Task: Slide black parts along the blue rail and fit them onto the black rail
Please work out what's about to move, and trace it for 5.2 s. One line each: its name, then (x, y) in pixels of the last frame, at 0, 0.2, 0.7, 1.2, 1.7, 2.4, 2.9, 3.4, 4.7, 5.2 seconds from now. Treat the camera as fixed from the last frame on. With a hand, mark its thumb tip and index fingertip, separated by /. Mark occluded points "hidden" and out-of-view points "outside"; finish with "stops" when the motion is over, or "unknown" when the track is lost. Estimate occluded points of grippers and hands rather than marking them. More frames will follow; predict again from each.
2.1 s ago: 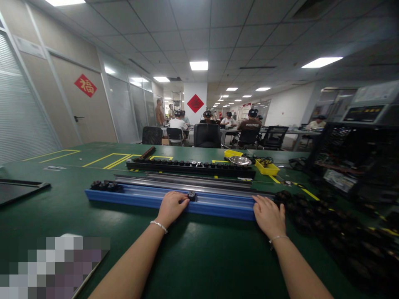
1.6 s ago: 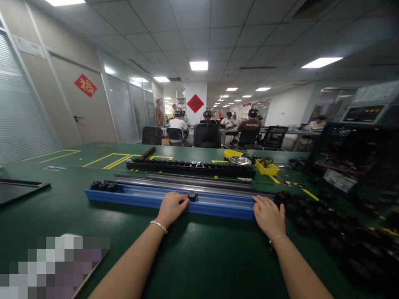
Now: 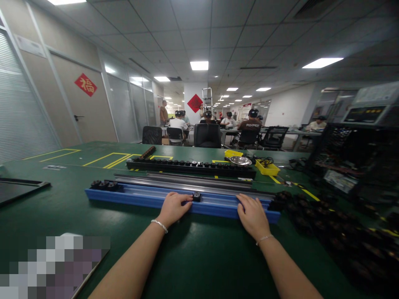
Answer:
small black plastic part: (197, 197) (198, 197) (199, 196) (200, 197) (201, 197) (201, 197) (202, 196) (204, 197) (206, 197) (208, 198)
left hand: (191, 202)/(193, 200) (191, 202)/(194, 200) (192, 205)/(196, 200) (191, 207)/(196, 201) stops
right hand: (240, 205)/(235, 196) (219, 211)/(212, 199) (214, 215)/(206, 201) (214, 215)/(205, 201) (214, 214)/(204, 201) (215, 214)/(205, 202) (215, 214)/(206, 202) (215, 214)/(207, 202) (217, 212)/(209, 202) (218, 211)/(211, 203)

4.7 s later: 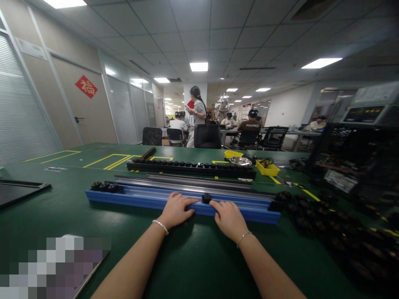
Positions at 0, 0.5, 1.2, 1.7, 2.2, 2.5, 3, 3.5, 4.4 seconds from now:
small black plastic part: (206, 198) (208, 199) (210, 198) (212, 198) (214, 198) (214, 198) (215, 199) (216, 199) (223, 200)
right hand: (218, 213)/(209, 203) (219, 212)/(211, 204) (220, 212)/(213, 205) (222, 211)/(215, 205) (222, 211)/(216, 205) (223, 211)/(216, 205) (224, 210)/(218, 205) (225, 210)/(219, 206) (228, 209)/(225, 207)

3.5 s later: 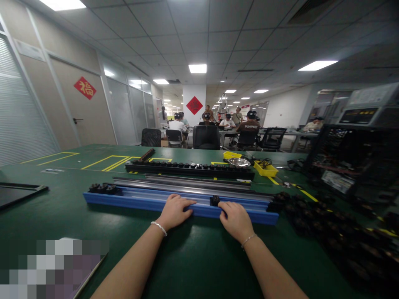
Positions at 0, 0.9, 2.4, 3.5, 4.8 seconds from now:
small black plastic part: (215, 200) (221, 201) (225, 201) (227, 202) (232, 202)
right hand: (223, 211)/(218, 208) (227, 210)/(224, 208) (222, 203)/(226, 198) (225, 203)/(228, 199) (230, 203)/(232, 200)

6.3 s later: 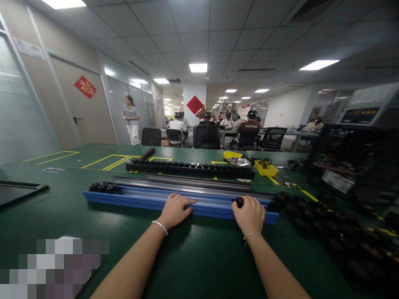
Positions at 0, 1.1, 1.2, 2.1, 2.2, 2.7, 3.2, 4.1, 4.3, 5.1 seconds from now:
small black plastic part: (239, 202) (242, 202) (243, 202) (243, 202) (244, 202) (247, 202) (251, 203) (256, 204) (258, 204) (262, 203)
right hand: (236, 202)/(241, 198) (240, 203)/(243, 199) (240, 203)/(243, 198) (240, 203)/(243, 198) (241, 203)/(244, 199) (243, 203)/(247, 198) (247, 204)/(250, 201) (252, 204)/(257, 201) (254, 205)/(259, 201) (256, 204)/(262, 201)

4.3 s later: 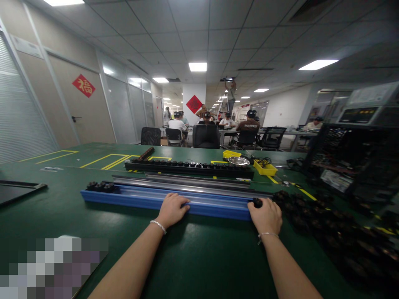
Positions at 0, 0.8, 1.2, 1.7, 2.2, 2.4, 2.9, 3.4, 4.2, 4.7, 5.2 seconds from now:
small black plastic part: (257, 203) (260, 202) (263, 203) (264, 202) (267, 203) (268, 203) (267, 203) (270, 204) (273, 204) (274, 204) (280, 206)
right hand: (253, 203)/(258, 200) (255, 203)/(261, 200) (257, 202)/(262, 200) (258, 202)/(263, 200) (260, 202)/(267, 199) (261, 203)/(268, 200) (261, 203)/(267, 200) (263, 203)/(269, 201) (266, 203)/(271, 201) (267, 204)/(272, 202) (274, 204)/(281, 202)

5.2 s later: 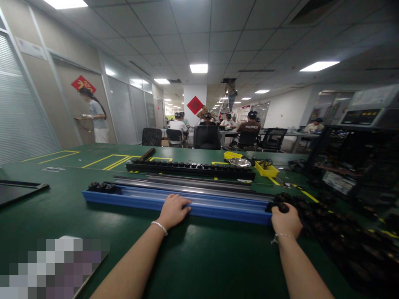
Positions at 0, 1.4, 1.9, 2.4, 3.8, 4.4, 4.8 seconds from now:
small black plastic part: (110, 188) (110, 188) (112, 187) (113, 187) (131, 192) stops
left hand: (190, 208)/(191, 205) (177, 193)/(178, 188) (120, 189)/(105, 185) (119, 189)/(112, 188) (135, 194)/(125, 192) (136, 192)/(127, 192) (138, 191)/(127, 194)
right hand: (276, 206)/(283, 204) (256, 220)/(254, 208) (258, 221)/(255, 208) (258, 221)/(255, 208) (257, 221)/(256, 212) stops

